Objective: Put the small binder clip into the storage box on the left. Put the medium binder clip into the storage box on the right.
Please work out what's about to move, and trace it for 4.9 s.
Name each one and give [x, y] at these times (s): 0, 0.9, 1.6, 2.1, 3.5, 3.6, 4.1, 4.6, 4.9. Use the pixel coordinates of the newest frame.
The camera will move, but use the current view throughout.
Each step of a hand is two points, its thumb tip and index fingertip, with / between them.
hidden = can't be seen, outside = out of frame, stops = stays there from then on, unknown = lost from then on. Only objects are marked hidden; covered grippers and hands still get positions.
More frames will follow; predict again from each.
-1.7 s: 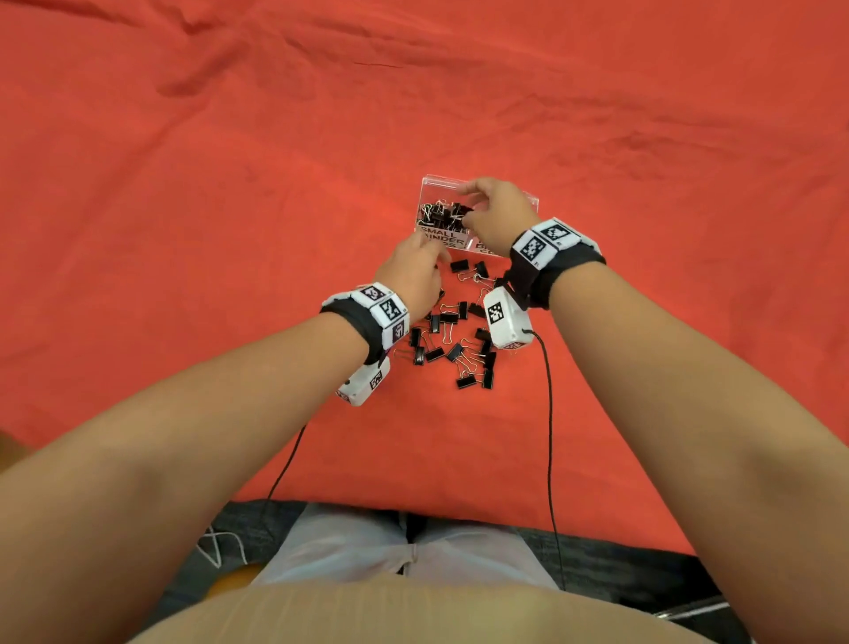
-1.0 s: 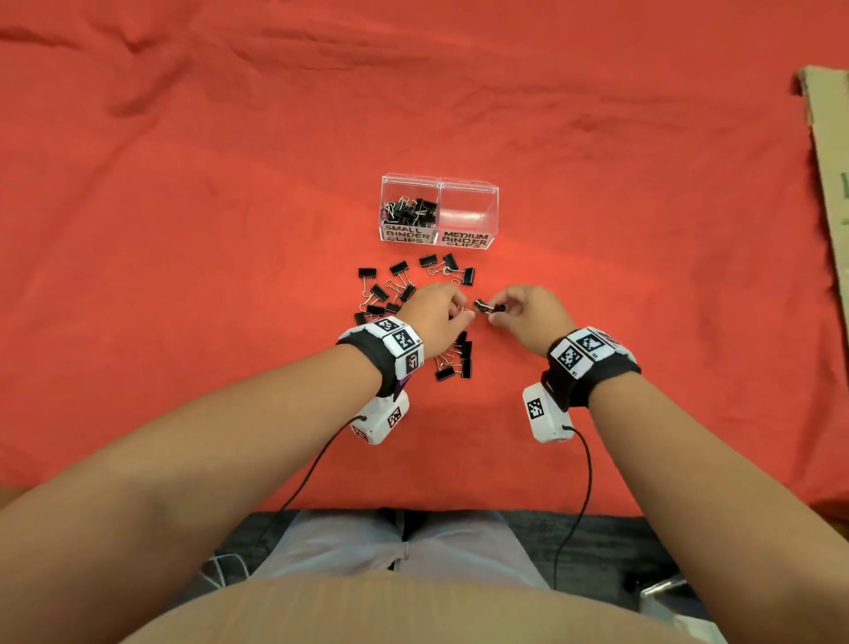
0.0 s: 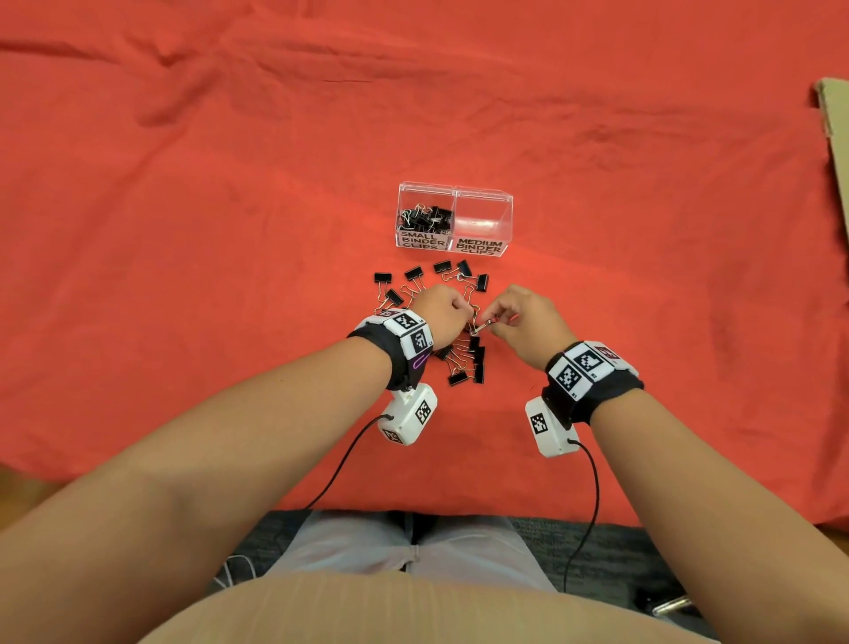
small black binder clip: [470, 325] [416, 223] hidden hidden hidden hidden hidden hidden hidden
medium black binder clip: [436, 318] [436, 318] [436, 318] [437, 311] [489, 211] [476, 229] [476, 229] hidden hidden
medium black binder clip: [394, 296] [394, 296] [394, 296] [394, 296] [393, 309] [401, 306] [472, 202] [483, 223] [483, 223]
medium black binder clip: [482, 281] [482, 281] [482, 281] [482, 281] [482, 281] [482, 281] [495, 293] [499, 292] [509, 217]
left hand: [468, 306]/[468, 318] [415, 226]/[424, 220] [386, 318]/[390, 307] [366, 302]/[362, 295] [397, 316]/[398, 307] [403, 312]/[405, 303] [472, 205]/[477, 199] [449, 288]/[475, 271] [445, 287]/[457, 266]
right hand: [493, 325]/[481, 324] [472, 298]/[461, 275] [439, 294]/[438, 289] [429, 316]/[428, 298] [480, 218]/[488, 205] [475, 215]/[485, 203] [493, 309]/[496, 281] [497, 307]/[502, 290] [500, 225]/[512, 210]

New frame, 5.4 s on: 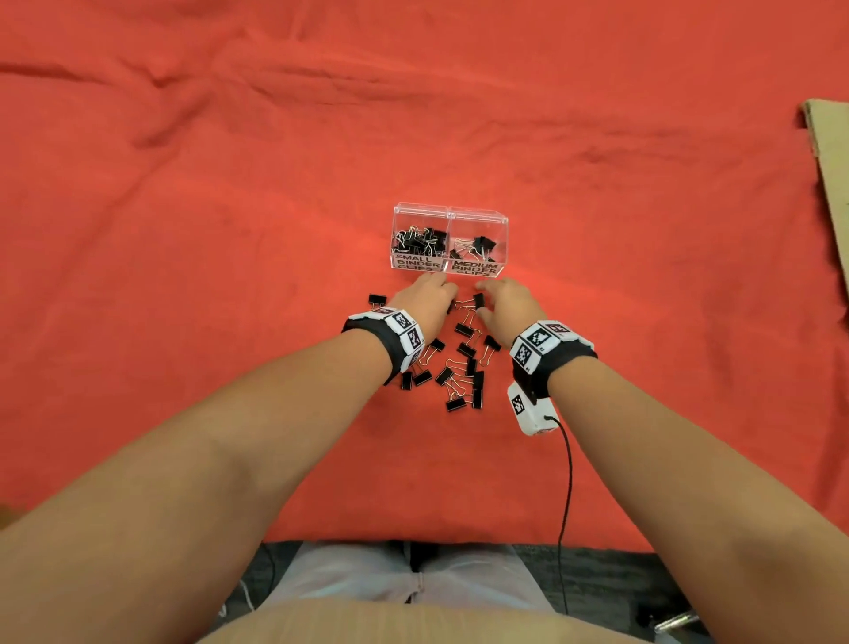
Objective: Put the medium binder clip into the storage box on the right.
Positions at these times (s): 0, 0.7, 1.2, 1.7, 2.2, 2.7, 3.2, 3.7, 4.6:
medium black binder clip: [451, 305] [437, 297] [424, 318] [439, 288] [455, 256] [472, 221] hidden hidden hidden
medium black binder clip: [464, 329] [463, 322] [462, 323] [481, 241] hidden hidden hidden hidden hidden
medium black binder clip: [466, 349] [466, 349] [466, 349] [466, 349] [466, 349] [466, 349] [466, 349] [442, 340] [450, 231]
medium black binder clip: [471, 365] [471, 365] [471, 365] [471, 365] [471, 365] [471, 365] [471, 365] [474, 349] [513, 228]
left hand: [434, 309]/[448, 295] [434, 301]/[435, 288] [426, 326]/[431, 302] [419, 322]/[422, 313] [427, 311]/[438, 307] [477, 217]/[474, 214] [456, 289]/[466, 288] [435, 339]/[440, 331] [433, 228]/[451, 222]
right hand: [481, 308]/[477, 286] [461, 330]/[467, 317] [463, 326]/[459, 317] [489, 235]/[484, 225] [491, 349]/[472, 331] [502, 342]/[496, 329] [498, 344]/[498, 332] [464, 353]/[466, 341] [499, 237]/[501, 237]

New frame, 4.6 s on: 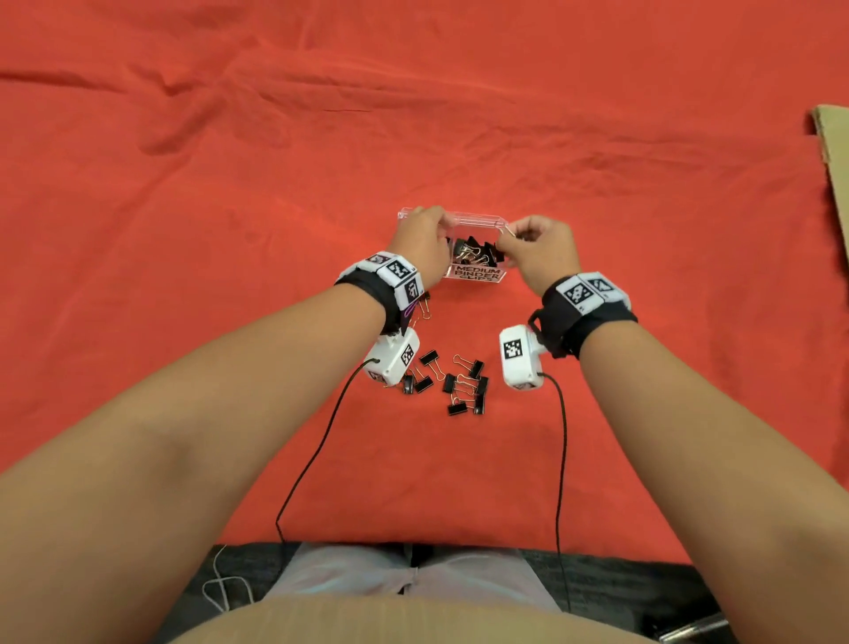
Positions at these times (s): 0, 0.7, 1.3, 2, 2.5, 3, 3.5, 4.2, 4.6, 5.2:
medium black binder clip: [430, 357] [430, 357] [472, 332] [485, 336] [478, 237] hidden hidden hidden hidden hidden
medium black binder clip: [420, 296] [420, 296] [420, 296] [420, 296] [420, 296] [418, 297] [473, 278] hidden hidden hidden
medium black binder clip: [379, 304] [379, 304] [379, 304] [383, 313] [386, 319] hidden hidden [485, 221] hidden hidden
medium black binder clip: [482, 385] [482, 385] [482, 385] [482, 385] [482, 385] [482, 385] [482, 385] [482, 385] [484, 384] [498, 365]
left hand: [435, 233]/[454, 228] [417, 386]/[412, 365] [398, 335]/[397, 320] [385, 324]/[400, 315] [380, 314]/[387, 295] [372, 333]/[378, 323] [393, 327]/[397, 319] [473, 226]/[490, 216] [469, 248]/[476, 241] [461, 376]/[465, 353]
right hand: [500, 243]/[503, 243] [439, 345]/[427, 331] [468, 333]/[457, 332] [471, 344]/[477, 334] [476, 242]/[468, 233] [441, 314]/[413, 290] [474, 285]/[472, 275] [506, 301]/[492, 297] [476, 393]/[476, 367] [492, 370]/[489, 363]

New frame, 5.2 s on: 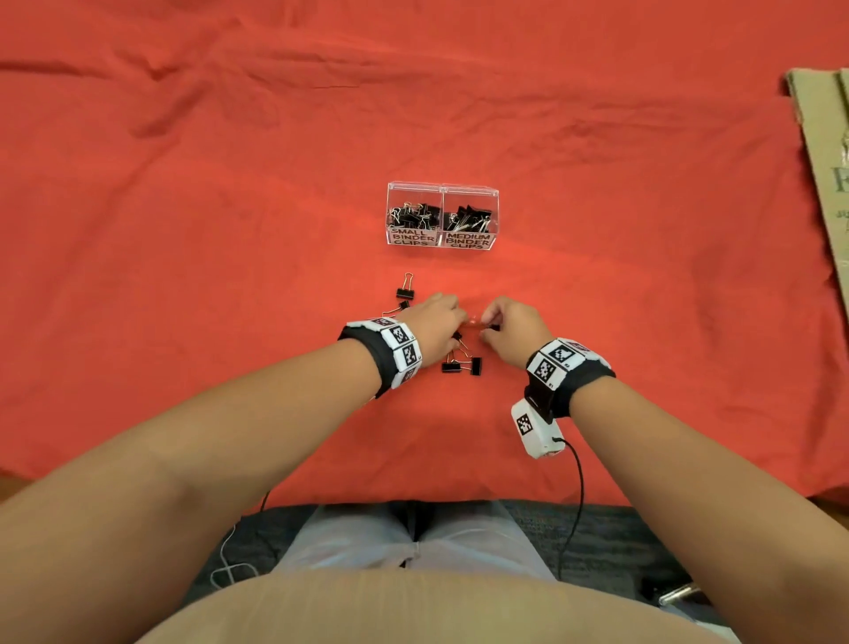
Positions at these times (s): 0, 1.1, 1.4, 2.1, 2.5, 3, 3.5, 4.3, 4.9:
medium black binder clip: [476, 365] [508, 260] [504, 202] hidden hidden hidden hidden hidden hidden
medium black binder clip: [455, 336] [469, 208] hidden hidden hidden hidden hidden hidden hidden
medium black binder clip: [451, 367] [451, 367] [451, 367] [451, 367] [447, 364] [489, 202] [478, 209] hidden hidden
medium black binder clip: [421, 350] [421, 350] [421, 350] [421, 350] [424, 349] [405, 272] [463, 192] hidden hidden
medium black binder clip: [405, 293] [405, 293] [405, 293] [405, 293] [405, 293] hidden hidden [423, 294] [481, 212]
left hand: [457, 340]/[460, 318] [453, 209]/[468, 200] [455, 213]/[467, 206] [424, 329]/[420, 321] [420, 352]/[423, 339] [407, 273]/[417, 264] [449, 197]/[463, 187] [378, 301]/[387, 292] [385, 322]/[386, 307]
right hand: [487, 333]/[483, 325] [505, 260]/[510, 258] [503, 210]/[502, 208] [453, 246]/[450, 237] [440, 374]/[440, 355] [493, 203]/[485, 201] [489, 225]/[480, 223] [425, 304]/[416, 289] [493, 214]/[482, 203]

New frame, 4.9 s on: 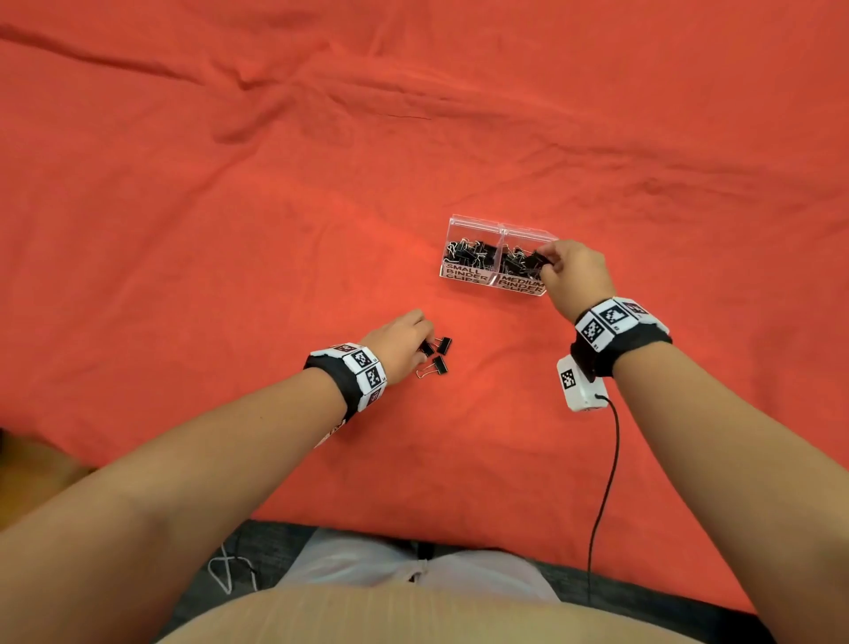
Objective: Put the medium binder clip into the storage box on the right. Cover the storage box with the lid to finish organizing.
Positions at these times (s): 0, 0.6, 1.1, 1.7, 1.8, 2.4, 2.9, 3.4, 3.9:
clear lid of small-clip compartment: [476, 222] [476, 222] [476, 222] [476, 222] [476, 222] [476, 222] [476, 222] [476, 222] [484, 200]
clear lid of medium-clip compartment: [531, 232] [531, 232] [531, 232] [531, 232] [531, 232] [531, 232] [531, 232] [531, 232] [541, 219]
medium black binder clip: [444, 345] [444, 347] [508, 332] [548, 258] [536, 254] hidden hidden hidden hidden
medium black binder clip: [427, 349] [461, 256] [531, 239] hidden hidden hidden hidden hidden hidden
medium black binder clip: [440, 365] [440, 365] [440, 365] [440, 365] [450, 352] [513, 263] [540, 264] hidden hidden
left hand: [426, 355]/[429, 339] [462, 257]/[468, 251] [519, 236]/[532, 238] [473, 335]/[474, 324] [460, 371]/[459, 350] [515, 272]/[519, 257] [531, 263]/[531, 262] [446, 211]/[447, 206] [444, 195]/[455, 196]
right hand: [553, 264]/[542, 252] [460, 352]/[438, 337] [513, 336]/[516, 342] [552, 259]/[559, 270] [546, 258]/[556, 271] [564, 252]/[571, 269] [542, 254]/[547, 260] [534, 244]/[558, 246] [568, 224]/[549, 222]

